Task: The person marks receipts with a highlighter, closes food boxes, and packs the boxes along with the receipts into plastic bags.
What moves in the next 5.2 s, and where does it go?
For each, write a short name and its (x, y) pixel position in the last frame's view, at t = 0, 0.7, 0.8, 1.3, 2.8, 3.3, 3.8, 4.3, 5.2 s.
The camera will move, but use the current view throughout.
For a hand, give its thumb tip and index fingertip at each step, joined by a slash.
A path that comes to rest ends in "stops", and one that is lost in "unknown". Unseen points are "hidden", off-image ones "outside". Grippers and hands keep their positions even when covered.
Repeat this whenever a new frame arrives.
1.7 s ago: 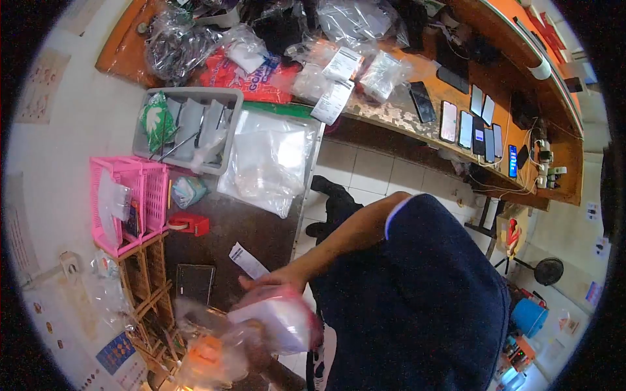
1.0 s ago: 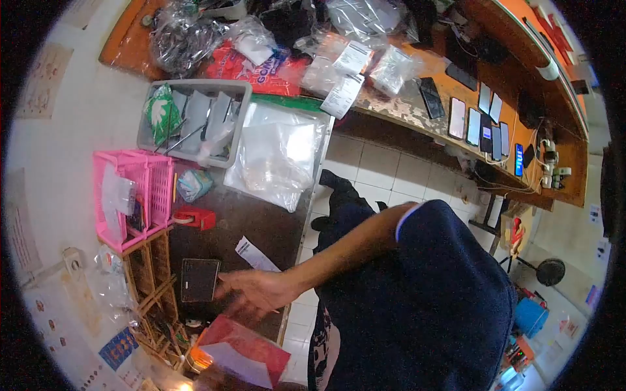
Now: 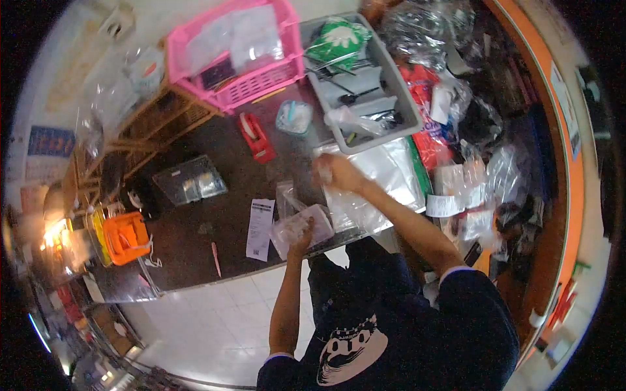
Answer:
left hand: (311, 223)/(304, 217) (309, 216)/(306, 211) (310, 216)/(308, 211) (309, 214)/(311, 213) (304, 247)/(298, 240) (294, 242)/(293, 235) stops
right hand: (321, 181)/(317, 172) (322, 206)/(322, 198) (314, 212)/(314, 204) (314, 228)/(316, 225) (303, 242)/(305, 241) (305, 242)/(305, 238) (305, 241)/(308, 237) (304, 243)/(305, 236) (307, 238)/(310, 236)

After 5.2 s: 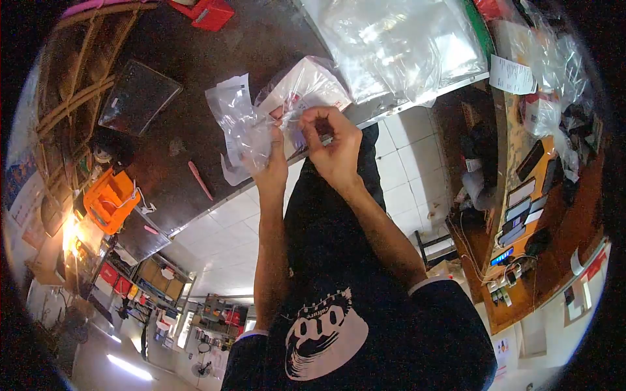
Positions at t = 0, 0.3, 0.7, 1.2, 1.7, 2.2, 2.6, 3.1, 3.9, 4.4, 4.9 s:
food box in clear plastic bag: (298, 97) (293, 93) (289, 96) (290, 95) (290, 95) (287, 97) (284, 107) (289, 114) (287, 122) stops
left hand: (276, 127)/(273, 119) (282, 128)/(275, 119) (285, 131)/(279, 119) (287, 130)/(282, 123) (285, 131)/(278, 125) (291, 113)/(285, 101) (296, 123)/(287, 109) (297, 123)/(290, 110) (177, 34)/(215, 18) (219, 22)/(222, 19) (177, 101)/(174, 99)
right hand: (303, 122)/(308, 116) (298, 102)/(305, 95) (300, 104)/(308, 90) (300, 108)/(309, 92) (297, 107)/(298, 99) (305, 98)/(298, 89) (311, 93)/(302, 80) (314, 97)/(305, 80) (185, 4)/(213, 2) (254, 97)/(265, 97) (235, 90)/(252, 74)

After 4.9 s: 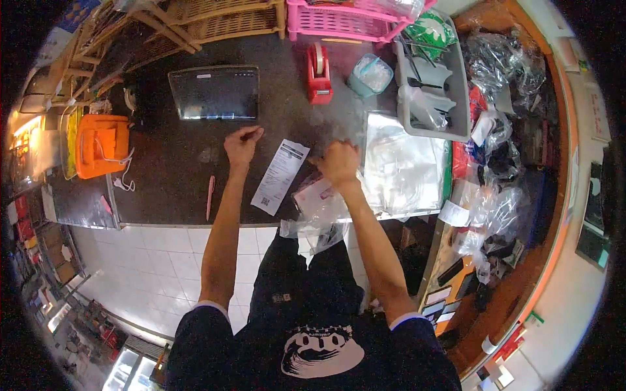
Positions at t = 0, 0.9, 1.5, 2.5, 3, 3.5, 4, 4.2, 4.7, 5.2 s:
food box in clear plastic bag: (320, 200) (320, 200) (327, 199) (327, 200) (325, 199) (337, 205) (327, 205) stops
white printed paper receipt: (280, 177) (428, 230) (352, 188) (346, 192) (349, 196) (358, 197) (340, 189) (349, 191) stops
left hand: (261, 131)/(259, 127) (372, 237)/(371, 228) (309, 205)/(305, 205) (306, 206)/(297, 211) (300, 216)/(297, 213) (309, 213)/(311, 214) (299, 237)/(298, 233) (273, 181)/(279, 174) (317, 86)/(331, 98) (311, 180)/(311, 177)
right hand: (313, 159)/(328, 157) (445, 222)/(462, 221) (360, 170)/(371, 158) (364, 168)/(366, 165) (361, 209)/(364, 209) (379, 210)/(388, 197) (338, 187)/(347, 173) (340, 119)/(350, 111) (342, 139)/(346, 139) (395, 193)/(400, 195)

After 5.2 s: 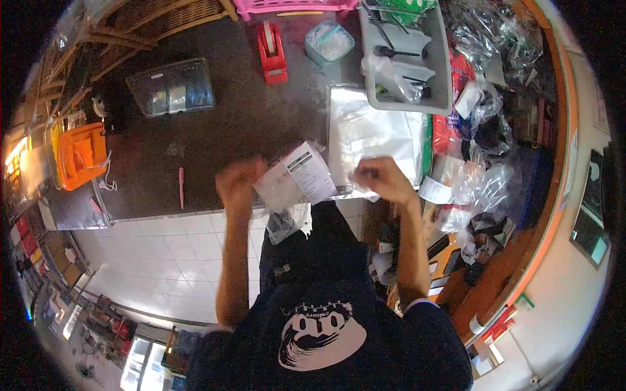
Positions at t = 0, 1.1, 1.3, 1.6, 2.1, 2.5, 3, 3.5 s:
food box in clear plastic bag: (289, 183) (281, 184) (281, 181) (277, 176) (410, 242) (473, 206) (487, 234) (460, 251)
white printed paper receipt: (310, 173) (307, 174) (306, 174) (299, 172) (404, 268) (466, 225) (483, 248) (462, 260)
left hand: (258, 171)/(259, 166) (262, 210)/(262, 204) (253, 206)/(250, 199) (246, 189)/(246, 182) (398, 237)/(398, 225) (417, 227)/(412, 219) (287, 228)/(280, 220) (213, 272)/(211, 262)
right hand: (350, 179)/(356, 180) (329, 152)/(337, 146) (312, 155)/(322, 155) (307, 172)/(321, 157) (419, 272)/(415, 261) (474, 237)/(471, 231) (487, 252)/(487, 254) (220, 289)/(221, 277)

